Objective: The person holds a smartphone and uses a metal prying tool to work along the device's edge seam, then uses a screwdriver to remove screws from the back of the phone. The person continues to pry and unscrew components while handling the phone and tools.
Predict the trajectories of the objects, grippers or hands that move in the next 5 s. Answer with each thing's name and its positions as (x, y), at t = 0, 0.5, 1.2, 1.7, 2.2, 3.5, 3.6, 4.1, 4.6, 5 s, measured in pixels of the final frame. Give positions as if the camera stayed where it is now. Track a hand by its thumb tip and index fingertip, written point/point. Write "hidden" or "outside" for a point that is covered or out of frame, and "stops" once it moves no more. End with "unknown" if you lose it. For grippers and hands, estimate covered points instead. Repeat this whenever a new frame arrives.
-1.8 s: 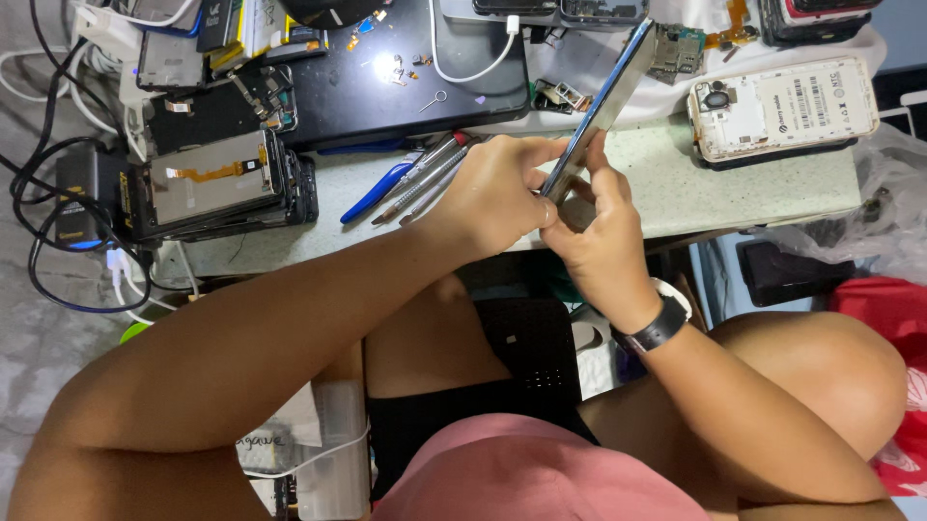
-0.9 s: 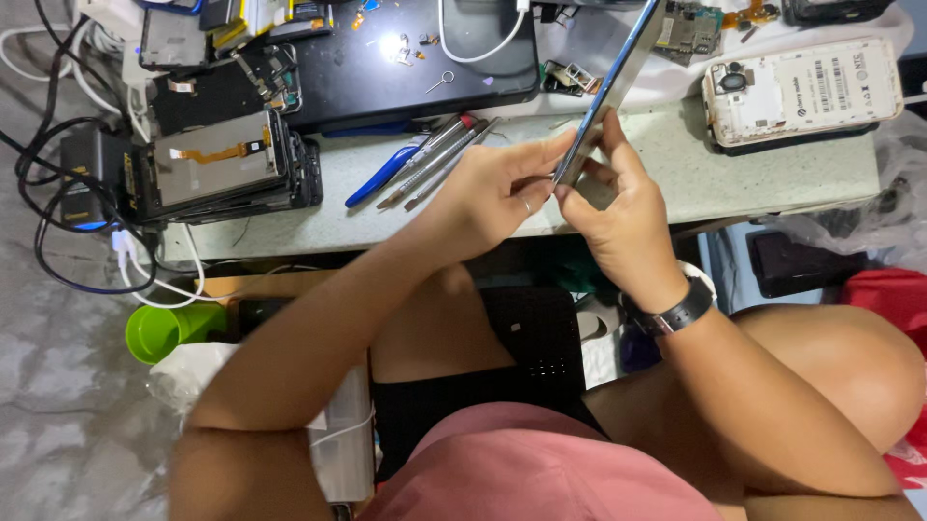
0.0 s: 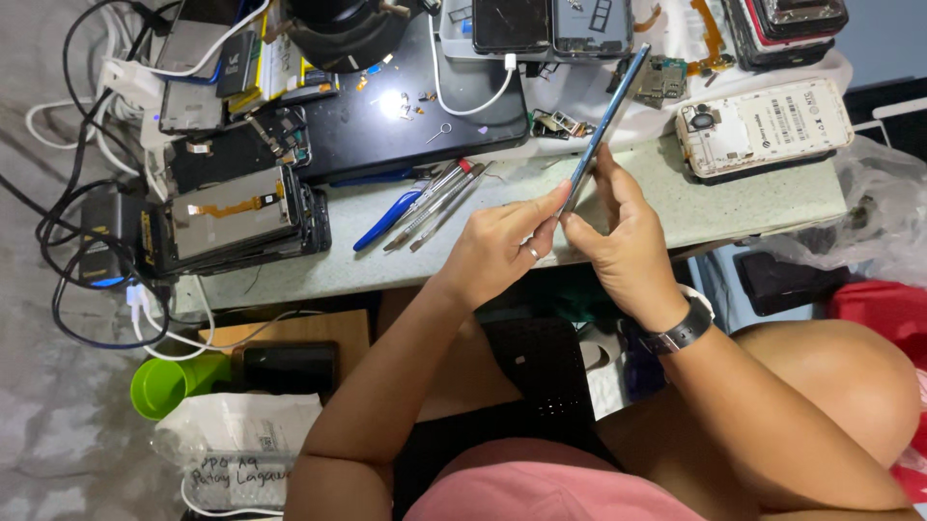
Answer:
blue Motorola smartphone: (604, 133) (609, 137) (590, 169) (590, 171) (591, 171) (593, 168) (595, 171) (594, 176) (591, 178) (590, 169)
left hand: (549, 232)/(570, 181) (559, 229)/(574, 185) (545, 254)/(558, 218) (543, 258)/(558, 218) (549, 266)/(562, 218) (551, 240)/(556, 217) (548, 239)/(557, 215) (557, 245)/(560, 209) (559, 249)/(549, 210) (559, 245)/(553, 200)
right hand: (563, 219)/(598, 143) (573, 220)/(616, 135) (563, 251)/(599, 168) (560, 250)/(601, 164) (560, 249)/(600, 165) (558, 244)/(597, 167) (556, 246)/(597, 169) (552, 246)/(594, 171) (552, 243)/(590, 173) (550, 246)/(585, 175)

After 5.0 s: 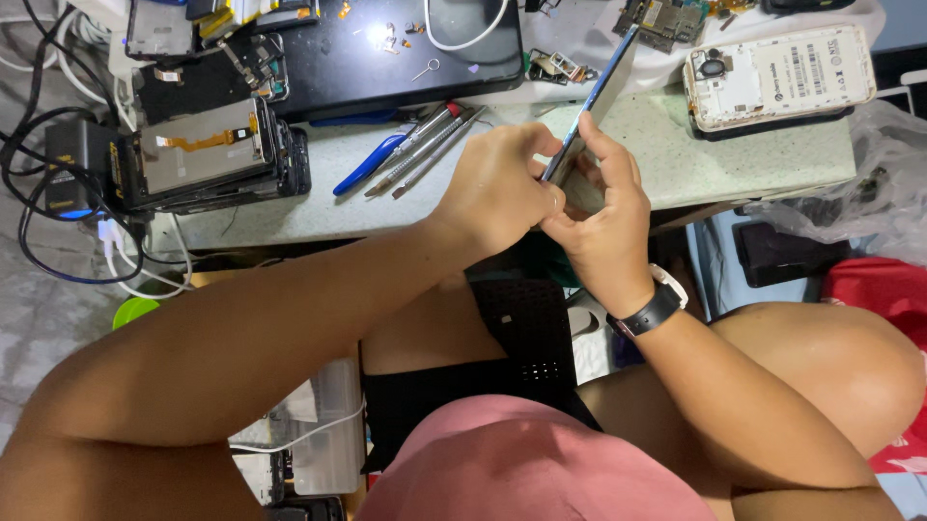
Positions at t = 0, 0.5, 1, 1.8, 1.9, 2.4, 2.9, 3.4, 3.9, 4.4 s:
blue Motorola smartphone: (591, 113) (594, 117) (595, 117) (622, 139) (618, 144) (619, 110) (626, 88) (613, 100) (613, 115) (592, 171)
left hand: (551, 197)/(549, 148) (556, 200)/(557, 174) (546, 216)/(552, 156) (574, 231)/(586, 205) (572, 232)/(583, 212) (517, 144)/(521, 148) (547, 129)/(550, 90) (536, 137)/(535, 101) (521, 123)/(518, 95) (509, 110)/(512, 85)
right hand: (542, 198)/(585, 119) (551, 201)/(570, 136) (542, 208)/(567, 140) (613, 186)/(619, 150) (617, 185)/(618, 154) (607, 172)/(615, 123) (622, 142)/(639, 105) (675, 104)/(710, 60) (726, 102)/(696, 84) (644, 155)/(631, 132)

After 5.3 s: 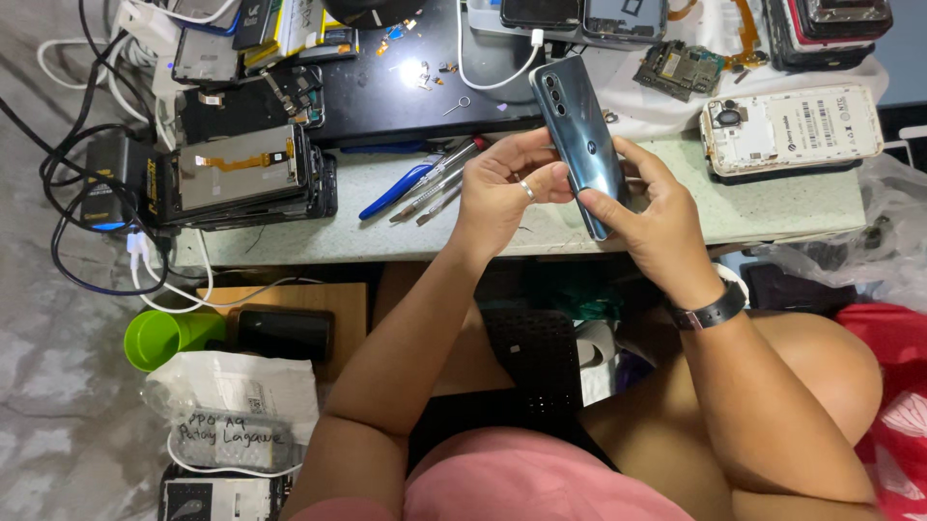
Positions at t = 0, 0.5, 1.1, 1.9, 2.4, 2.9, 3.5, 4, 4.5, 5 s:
blue Motorola smartphone: (582, 143) (597, 145) (601, 178) (588, 178) (592, 177) (598, 175) (607, 172) (615, 177) stops
metal prying tool with ribbed handle: (433, 188) (433, 188) (433, 188) (433, 188) (429, 174) (440, 139) (486, 166) (509, 198) (515, 211) (542, 243)
left hand: (560, 167)/(563, 131) (569, 177)/(569, 140) (346, 158)/(357, 149) (416, 205)/(412, 192) (395, 186)/(397, 179) (475, 164)/(479, 152) (554, 159)/(529, 138) (573, 179)/(553, 166) (583, 184)/(560, 176) (586, 196)/(572, 196)
right hand: (583, 198)/(609, 141) (591, 204)/(629, 141) (644, 183)/(646, 154) (631, 184)/(630, 156) (628, 181)/(629, 155) (635, 175)/(637, 145) (634, 175)/(640, 151) (642, 187)/(641, 173) stops

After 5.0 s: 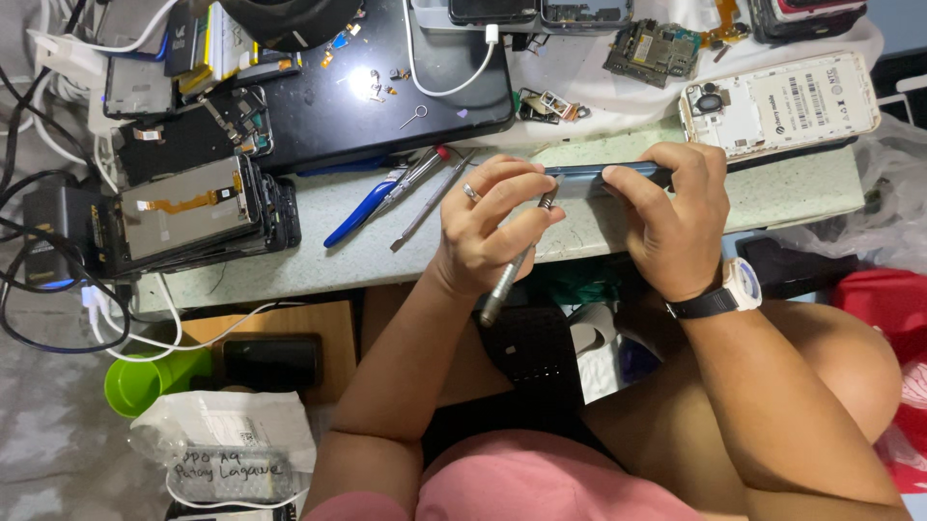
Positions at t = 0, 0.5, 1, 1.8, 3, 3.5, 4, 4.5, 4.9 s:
blue Motorola smartphone: (594, 178) (591, 178) (582, 177) (623, 101) (614, 111) (620, 113) (632, 114) (617, 114) (624, 114)
metal prying tool with ribbed handle: (520, 255) (501, 152) (451, 193) (438, 170) (480, 159) (504, 202) (537, 216) (461, 147) (494, 191)
left hand: (558, 206)/(542, 211) (554, 166)/(532, 154) (515, 177)/(494, 168) (490, 156)/(485, 137) (529, 143)/(523, 130) (549, 163)/(534, 149) (556, 162)/(551, 152) (518, 140)/(510, 136) (546, 157)/(532, 152)
right hand: (625, 188)/(610, 169) (626, 191)/(609, 175) (566, 197)/(608, 159) (625, 125)/(638, 91) (614, 138)/(626, 93) (602, 148)/(626, 102) (593, 157)/(642, 104) (596, 153)/(629, 103) (598, 151)/(634, 105)

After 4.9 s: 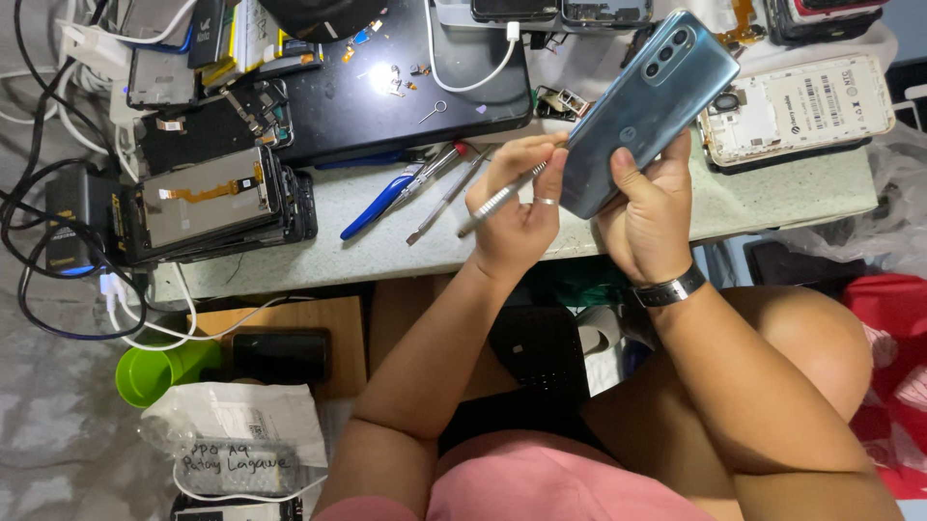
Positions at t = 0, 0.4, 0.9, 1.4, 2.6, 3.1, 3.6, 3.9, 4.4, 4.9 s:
metal prying tool with ribbed handle: (510, 190) (478, 159) (480, 145) (489, 191) (476, 159) (577, 238) (474, 154) (476, 156) (486, 202) (513, 216)
left hand: (563, 156)/(549, 151) (539, 148)/(529, 144) (531, 143)/(525, 141) (548, 165)/(534, 155) (534, 153)/(525, 153) (575, 186)/(574, 170) (531, 152)/(521, 151) (533, 153)/(523, 152) (545, 174)/(528, 170) (556, 178)/(542, 177)
right hand: (615, 151)/(651, 106) (613, 156)/(651, 107) (615, 157)/(638, 96) (624, 145)/(645, 102) (618, 153)/(660, 105) (616, 157)/(671, 113) (618, 152)/(655, 103) (621, 153)/(655, 103) (634, 142)/(663, 102) (634, 144)/(669, 105)

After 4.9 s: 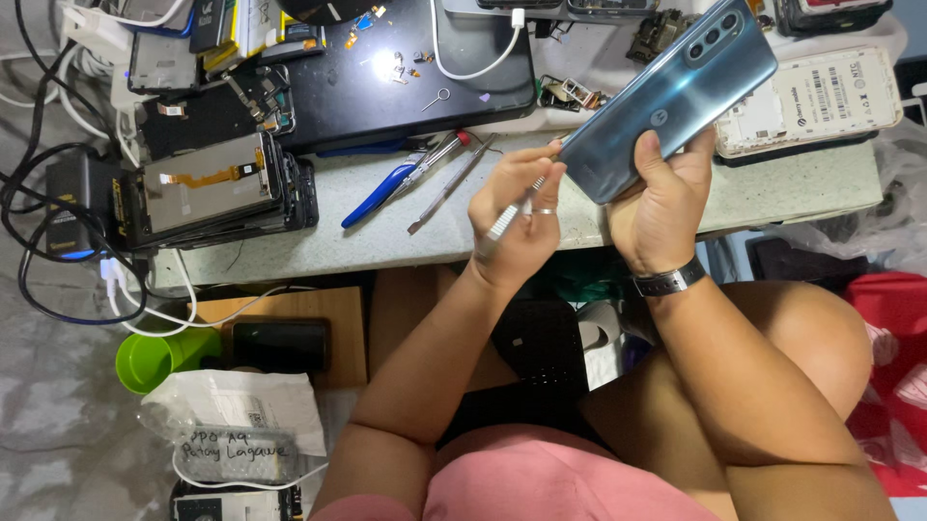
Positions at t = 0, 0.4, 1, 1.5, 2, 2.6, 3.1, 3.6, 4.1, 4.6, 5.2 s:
blue Motorola smartphone: (668, 98) (673, 105) (672, 97) (676, 101) (678, 104) (673, 102) (685, 105) stops
metal prying tool with ribbed handle: (517, 207) (569, 230) (478, 156) (521, 214) (496, 177) (490, 168) (500, 188) (500, 188) (510, 190) (486, 157) (522, 203)
left hand: (562, 169)/(548, 167) (572, 181)/(566, 169) (539, 153)/(527, 151) (568, 172)/(555, 165) (557, 159)/(546, 155) (543, 157)/(534, 153) (555, 166)/(539, 161) (555, 160)/(541, 158) (559, 156)/(545, 158) (543, 149)/(531, 152) (562, 166)/(550, 163)
right hand: (643, 135)/(679, 95) (640, 137)/(687, 100) (650, 132)/(686, 90) (655, 130)/(686, 93) (655, 133)/(694, 99) (658, 132)/(680, 98) (663, 135)/(699, 102) (661, 138)/(705, 104) (658, 142)/(711, 112) (664, 135)/(708, 104) (663, 135)/(709, 104)

